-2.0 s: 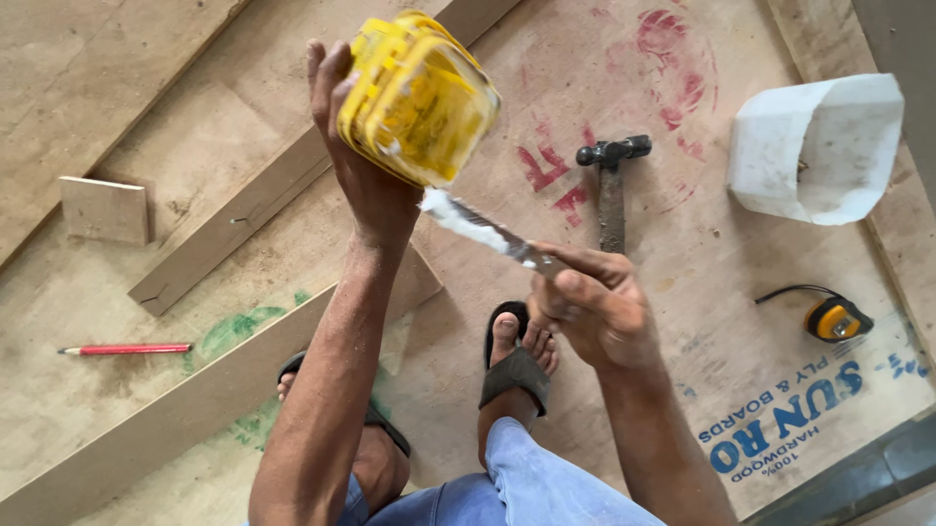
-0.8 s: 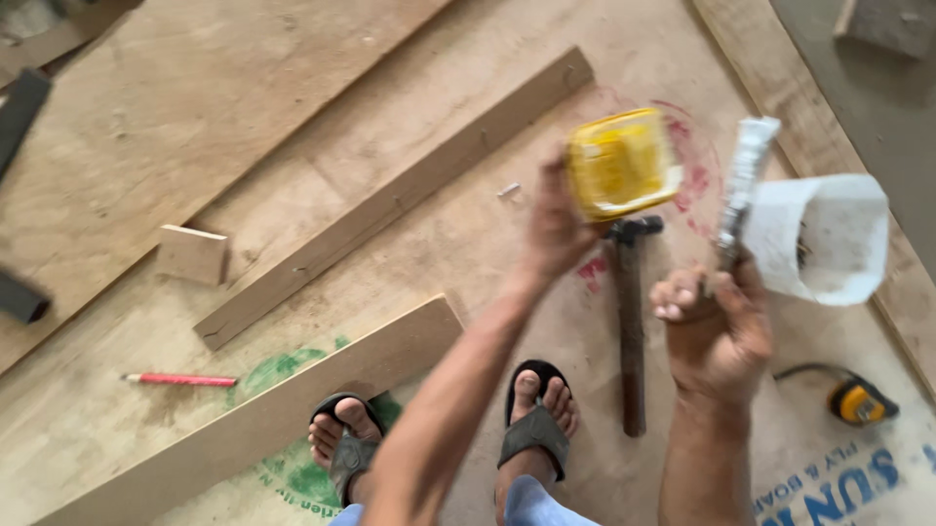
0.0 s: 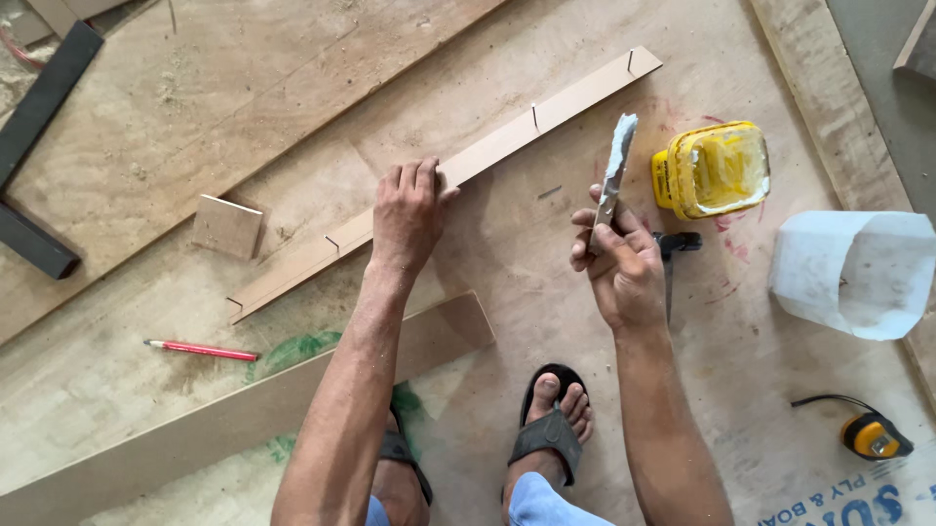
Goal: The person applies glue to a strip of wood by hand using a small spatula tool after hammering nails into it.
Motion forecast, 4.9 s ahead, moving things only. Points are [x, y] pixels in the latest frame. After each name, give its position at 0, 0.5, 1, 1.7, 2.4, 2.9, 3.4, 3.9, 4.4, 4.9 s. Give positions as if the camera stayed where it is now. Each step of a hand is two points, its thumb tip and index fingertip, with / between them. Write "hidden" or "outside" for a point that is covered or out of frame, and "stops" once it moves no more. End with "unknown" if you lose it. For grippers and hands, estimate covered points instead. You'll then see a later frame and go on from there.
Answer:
thin flat glue spatula: [614, 172] [586, 140] [590, 112] [538, 148] [508, 176] [586, 150] [609, 142] [625, 110] [706, 67] [847, 168]
narrow wood strip with nails: [450, 178] [435, 159] [437, 176] [434, 174] [431, 171] [432, 174] [431, 179] [431, 180] [437, 169] [478, 151]
left hand: [456, 191]/[432, 160] [431, 148]/[424, 146] [442, 160]/[427, 174] [443, 158]/[425, 177] [444, 153]/[427, 171] [446, 157]/[430, 173] [450, 162]/[433, 178] [450, 163]/[429, 176] [446, 168]/[431, 173] [660, 233]/[646, 129]
right hand: [601, 228]/[596, 192] [600, 173]/[580, 152] [574, 161]/[595, 118] [524, 198]/[535, 154] [498, 233]/[508, 184] [590, 183]/[591, 146] [614, 182]/[617, 149] [665, 138]/[652, 118] [725, 98]/[727, 65] [874, 197]/[918, 173]

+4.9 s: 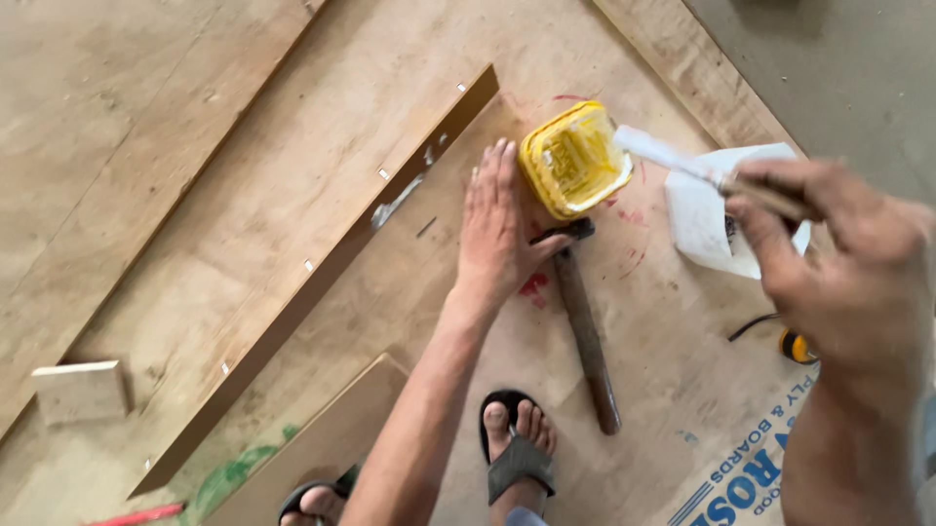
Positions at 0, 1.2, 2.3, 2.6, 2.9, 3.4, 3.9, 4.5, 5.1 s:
yellow plastic glue tub: [575, 159] [510, 309] [418, 309] [410, 303] [409, 292] [397, 273] [409, 242] [595, 121] [570, 133]
thin flat glue spatula: [705, 172] [691, 149] [453, 391] [444, 374] [443, 372] [446, 349] [472, 314] [672, 181] [416, 225]
left hand: [562, 238]/[507, 149] [514, 285]/[437, 266] [432, 275]/[341, 301] [427, 274]/[334, 294] [426, 274]/[336, 279] [411, 254]/[330, 259] [408, 225]/[338, 213] [577, 172]/[534, 103] [255, 373]/[216, 359]
right hand: [739, 198]/[770, 166] [687, 205]/[690, 169] [466, 431]/[448, 362] [470, 422]/[449, 361] [474, 418]/[456, 360] [494, 393]/[472, 346] [548, 354]/[507, 323] [716, 253]/[668, 216] [468, 279]/[434, 247]

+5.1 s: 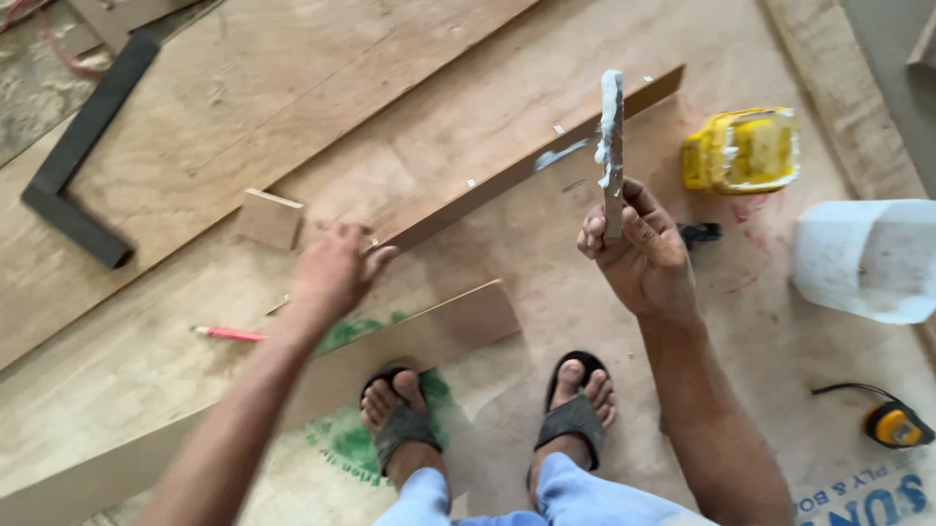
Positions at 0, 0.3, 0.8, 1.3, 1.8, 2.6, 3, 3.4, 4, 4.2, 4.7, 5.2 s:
thin flat glue spatula: [611, 155] [554, 161] [525, 164] [489, 207] [547, 160] [537, 184] [571, 178] [875, 153] [822, 163] stops
narrow wood strip with nails: [480, 191] [493, 175] [489, 178] [475, 184] [475, 184] [465, 195] [467, 183] [490, 173] [481, 176] stops
left hand: [393, 247]/[367, 226] [408, 230]/[395, 236] [404, 219]/[398, 233] [404, 214]/[397, 230] [400, 210]/[393, 227] [404, 210]/[390, 230] [395, 216]/[385, 228] stops
right hand: [633, 210]/[612, 180] [557, 201]/[552, 179] [525, 206]/[525, 188] [498, 254]/[495, 237] [546, 207]/[547, 184] [544, 227]/[541, 198] [591, 227]/[592, 201] [905, 194]/[904, 181] [586, 161]/[607, 90] [576, 168]/[594, 101] [583, 152]/[590, 98] [539, 178]/[544, 126]

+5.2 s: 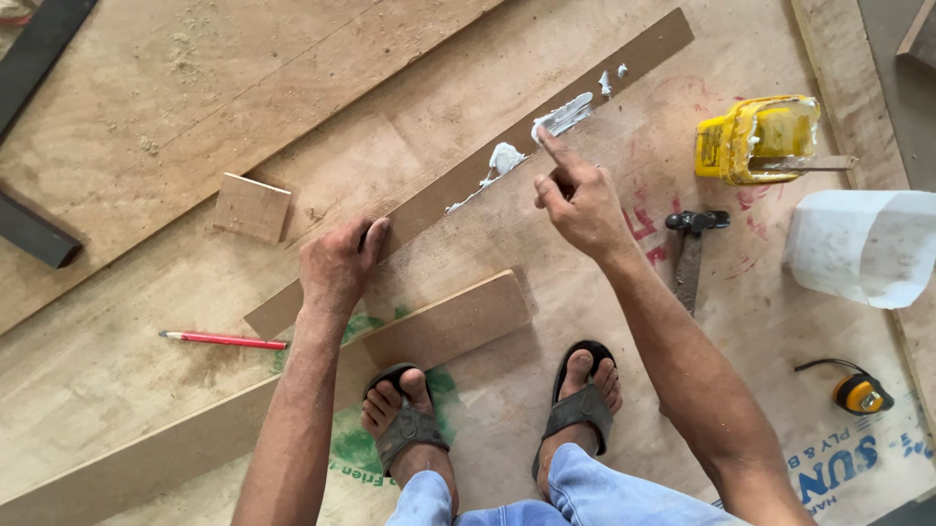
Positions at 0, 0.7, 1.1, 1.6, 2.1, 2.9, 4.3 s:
left hand: [386, 224]/[372, 231] [393, 226]/[381, 228] [395, 219]/[381, 226] [393, 221]/[382, 229] [390, 211]/[379, 217] [396, 212]/[380, 219] [398, 208]/[384, 216]
right hand: [541, 176]/[546, 122] [684, 63]/[693, 19] [676, 68]/[684, 27] [638, 90]/[664, 26] [618, 114]/[646, 39] [598, 100]/[608, 68] [666, 87]/[693, 25]

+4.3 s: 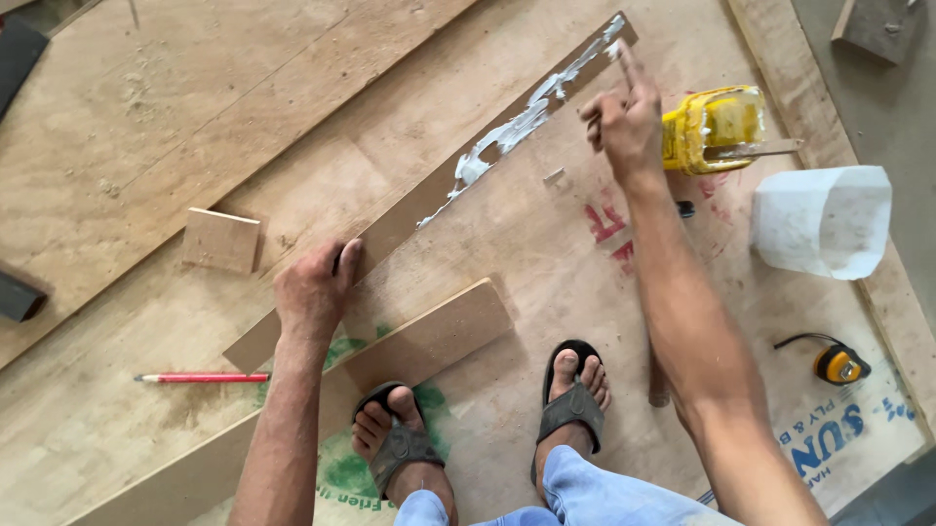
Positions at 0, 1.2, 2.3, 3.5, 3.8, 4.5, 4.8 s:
right hand: [605, 100]/[623, 41] [554, 144]/[585, 78] [529, 165]/[541, 101] [491, 196]/[490, 136] [457, 232]/[449, 164] [429, 266]/[416, 205] [469, 221]/[469, 162]

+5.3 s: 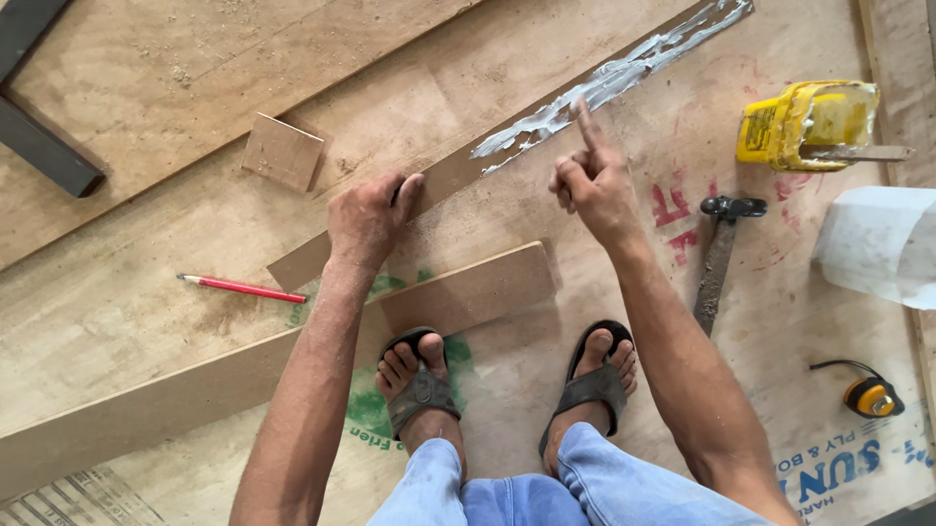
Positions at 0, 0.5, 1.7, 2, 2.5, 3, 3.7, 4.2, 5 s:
right hand: [562, 164]/[581, 100] [513, 203]/[531, 129] [488, 215]/[508, 152] [520, 182]/[533, 116] [489, 204]/[502, 132] [478, 206]/[484, 133] [552, 148]/[572, 74] [639, 101]/[671, 29] [695, 53]/outside

